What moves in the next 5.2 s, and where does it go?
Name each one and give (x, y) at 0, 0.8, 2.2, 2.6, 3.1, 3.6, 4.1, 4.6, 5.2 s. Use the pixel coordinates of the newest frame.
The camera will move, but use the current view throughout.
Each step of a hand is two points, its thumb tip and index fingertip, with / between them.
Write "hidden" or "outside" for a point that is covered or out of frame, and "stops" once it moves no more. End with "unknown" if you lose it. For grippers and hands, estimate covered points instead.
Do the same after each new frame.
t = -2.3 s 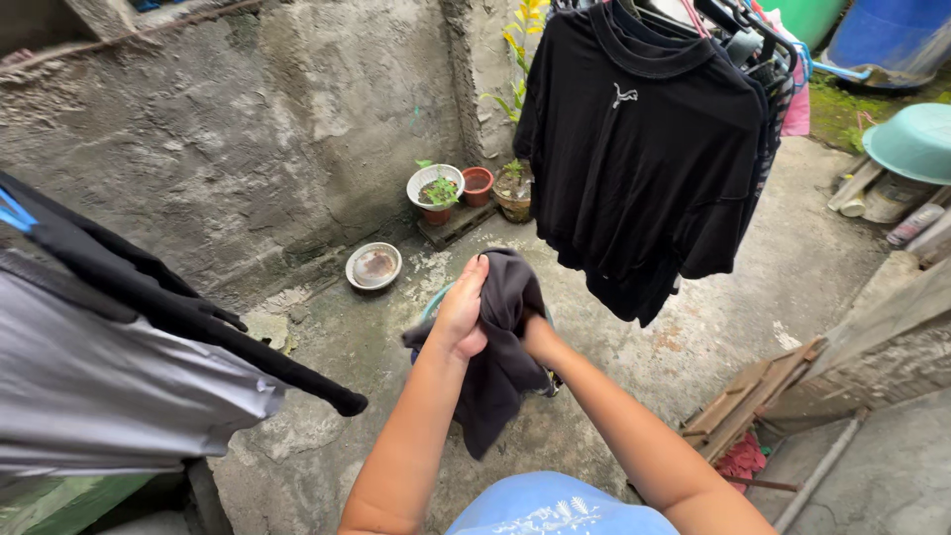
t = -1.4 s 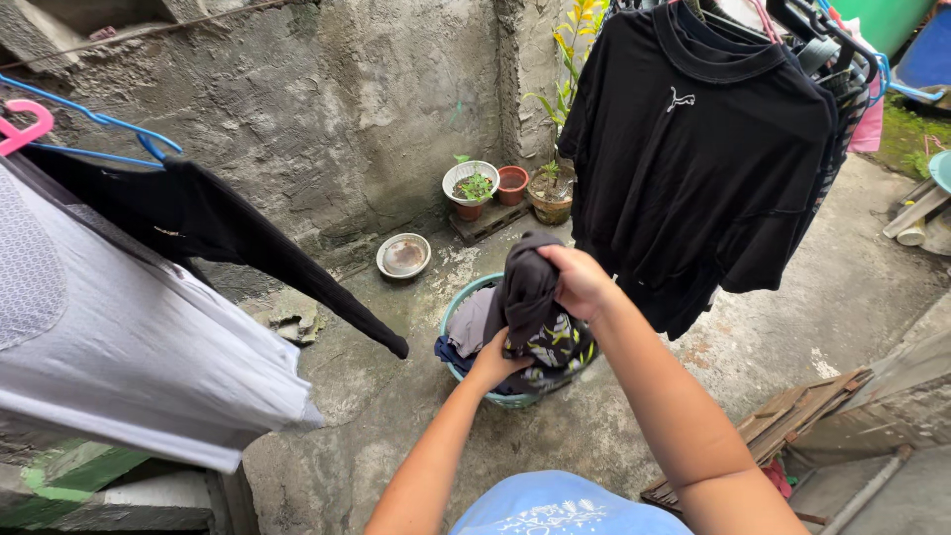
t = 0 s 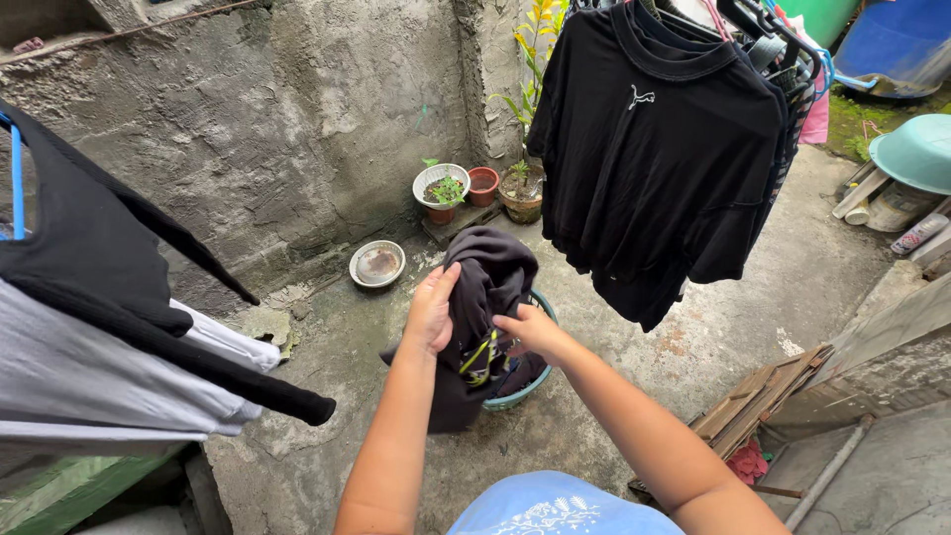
dark gray T-shirt with yellow and white print: (478, 320) (519, 329) (491, 366) (502, 359) (500, 332) (506, 336) (511, 328) (519, 365) (544, 366)
left hand: (452, 268)/(463, 263) (451, 307)/(446, 288) (474, 287)/(467, 282) (438, 280)/(448, 278) (483, 290)/(469, 271) (521, 291)/(452, 215) (439, 234)/(495, 240) (482, 289)/(467, 271) (540, 375)/(533, 357)
right hand: (493, 318)/(489, 320) (586, 226)/(561, 237) (491, 285)/(476, 284) (523, 255)/(513, 260) (513, 244)/(499, 248) (530, 196)/(516, 201) (559, 307)/(551, 268) (551, 278)/(537, 282) (557, 244)/(528, 266)

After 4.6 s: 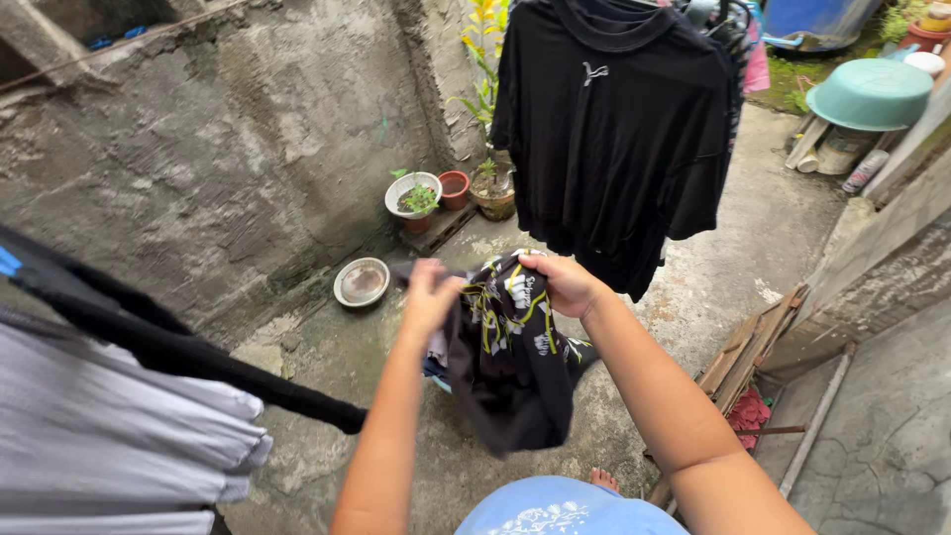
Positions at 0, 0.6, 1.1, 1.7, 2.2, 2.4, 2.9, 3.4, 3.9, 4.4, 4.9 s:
dark gray T-shirt with yellow and white print: (508, 349) (532, 346) (505, 292) (501, 304) (472, 348) (481, 336) (506, 319) (501, 327) (510, 322) (471, 303) (448, 284)
left hand: (460, 282)/(443, 266) (531, 358)/(522, 342) (439, 295)/(448, 294) (396, 263)/(409, 274) (472, 299)/(461, 286) (454, 325)/(442, 307) (461, 311)/(456, 308) (482, 317)/(504, 322) (431, 288)/(442, 286) (399, 234)/(406, 220) (366, 177)/(384, 164)
right hand: (525, 259)/(512, 265) (525, 223)/(500, 248) (532, 252)/(512, 223) (579, 229)/(577, 224) (481, 274)/(476, 283) (504, 242)/(492, 250) (500, 215)/(492, 226) (496, 241)/(486, 254) (534, 216)/(519, 229) (516, 309)/(529, 319) (494, 332)/(482, 293)

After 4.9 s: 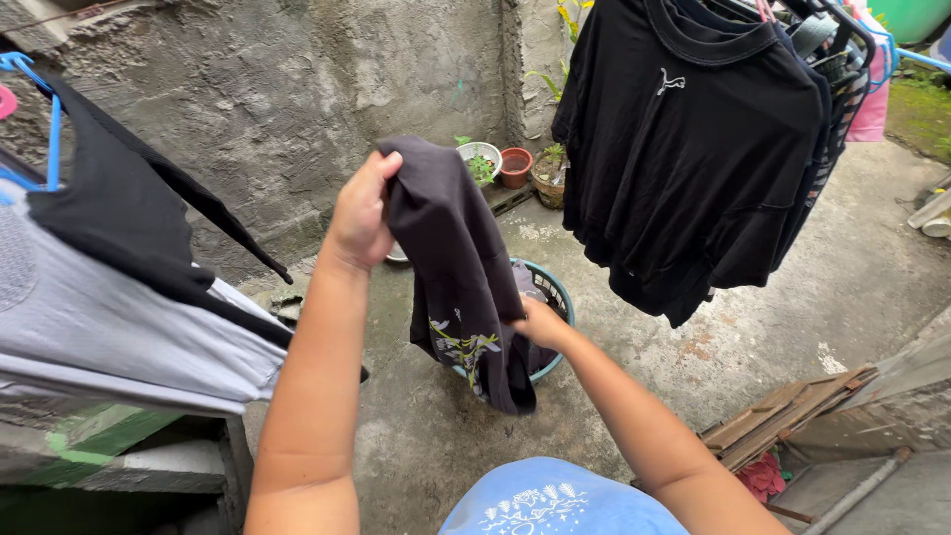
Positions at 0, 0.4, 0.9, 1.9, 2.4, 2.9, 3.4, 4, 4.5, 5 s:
dark gray T-shirt with yellow and white print: (464, 275) (475, 314) (540, 345) (526, 352) (556, 313) (520, 284) (510, 269) (529, 255) (515, 243) (528, 229)
left hand: (394, 157)/(415, 146) (321, 213)/(289, 196) (499, 283)/(508, 273) (508, 265)/(504, 248) (483, 311)/(493, 295) (410, 172)/(427, 165) (384, 185)/(397, 178) (391, 192)/(396, 176) (362, 143)/(364, 142) (375, 199)/(394, 208)
right hand: (504, 329)/(502, 288) (559, 229)/(534, 244) (549, 232)/(534, 250) (520, 253)/(519, 243) (599, 206)/(586, 198) (626, 219)/(612, 217) (644, 172)/(631, 165) (663, 116)/(661, 118) (680, 93)/(680, 90) (687, 76)/(683, 71)

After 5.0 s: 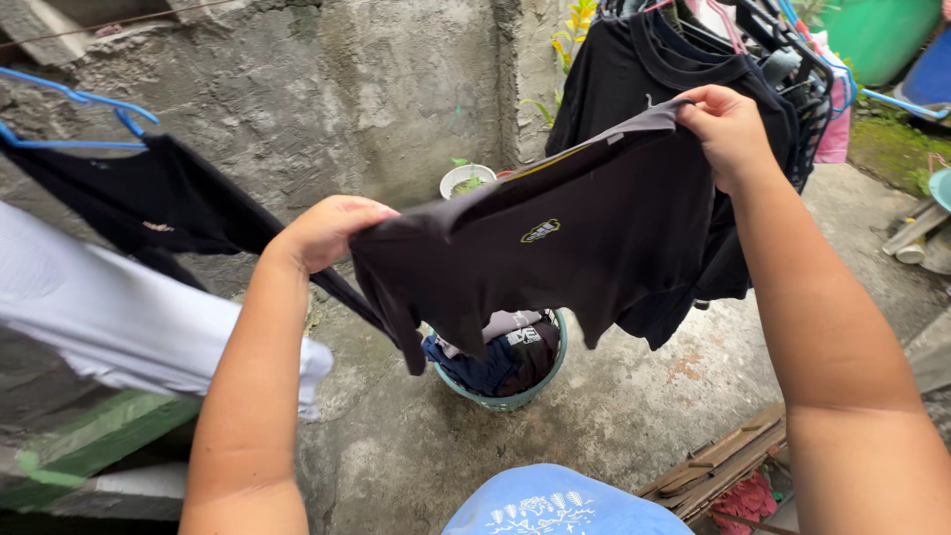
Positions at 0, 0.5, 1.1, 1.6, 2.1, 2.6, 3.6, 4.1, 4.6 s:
dark gray T-shirt with yellow and white print: (528, 245) (525, 256) (495, 277) (481, 264) (483, 254) (491, 228) (501, 273) (495, 264) (482, 267)
left hand: (382, 212)/(399, 222) (373, 205)/(369, 202) (334, 226)/(344, 217) (298, 202)/(311, 191) (314, 198)/(316, 195) (317, 188)/(323, 175) (475, 167)/(484, 152) (458, 155)/(450, 152) (465, 184)/(458, 181)
right hand: (677, 107)/(673, 103) (664, 112)/(662, 113) (648, 139)/(638, 142) (620, 164)/(616, 166) (631, 148)/(627, 153) (627, 120)/(621, 107) (493, 111)/(471, 129) (484, 208)/(485, 148) (496, 221)/(480, 139)

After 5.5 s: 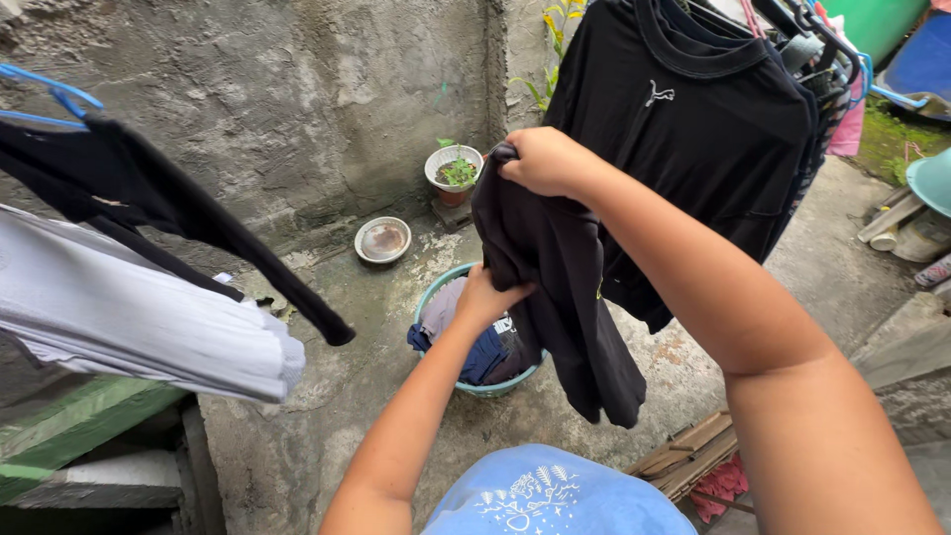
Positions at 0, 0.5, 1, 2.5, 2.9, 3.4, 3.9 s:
dark gray T-shirt with yellow and white print: (557, 275) (545, 256) (517, 242) (486, 297) (460, 319) (485, 293) (476, 293)
left hand: (524, 288)/(500, 272) (433, 254)/(430, 237) (480, 281)/(508, 279) (445, 242)/(453, 229) (447, 260)/(459, 258) (416, 247)/(419, 238) (464, 236)/(465, 228)
right hand: (503, 171)/(507, 156) (576, 162)/(563, 163) (609, 59)/(596, 61) (553, 276)/(545, 283) (509, 299)/(494, 284) (563, 229)/(565, 226) (520, 283)/(528, 213)

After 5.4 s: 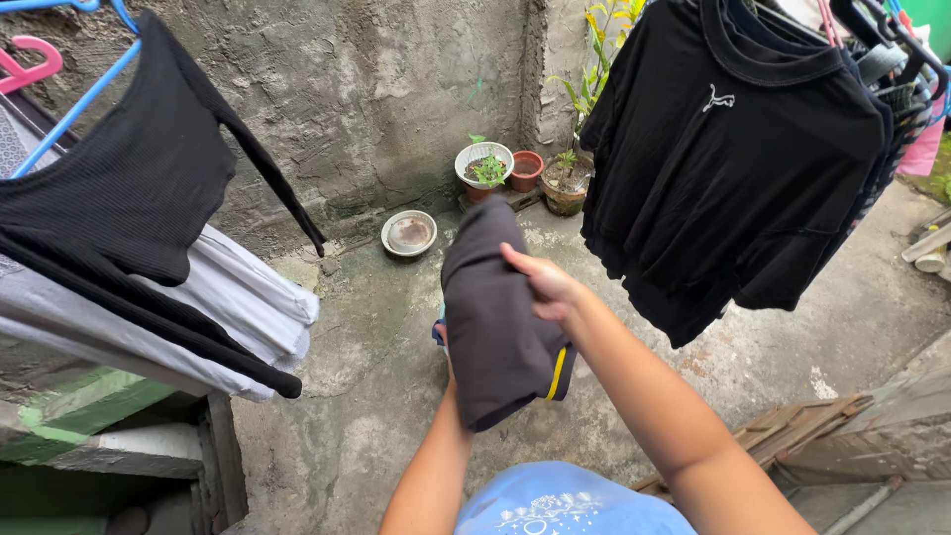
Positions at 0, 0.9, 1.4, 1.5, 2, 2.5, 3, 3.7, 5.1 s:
dark gray T-shirt with yellow and white print: (498, 320) (534, 382) (538, 332) (546, 312) (534, 340) stops
black Puma T-shirt: (728, 163) (728, 163) (728, 163) (728, 163) (728, 163) (728, 163) (728, 163) (728, 163) (528, 256)
thin pink hanger: (826, 21) (826, 21) (826, 21) (826, 21) (826, 21) (826, 21) (826, 21) (826, 21) (611, 134)
left hand: (470, 314)/(497, 300) (505, 372)/(516, 375) (502, 335)/(508, 318) (501, 314)/(506, 299) (461, 313)/(453, 297) (543, 268)/(547, 244) (642, 180)/(657, 141) (650, 149)/(658, 123) (376, 170)/(382, 166)
right hand: (509, 248)/(485, 274) (549, 354)/(543, 360) (565, 332)/(573, 322) (568, 317)/(579, 305) (517, 390)/(532, 376) (558, 285)/(580, 254) (725, 156)/(744, 132) (820, 35)/(834, 29) (592, 143)/(584, 149)

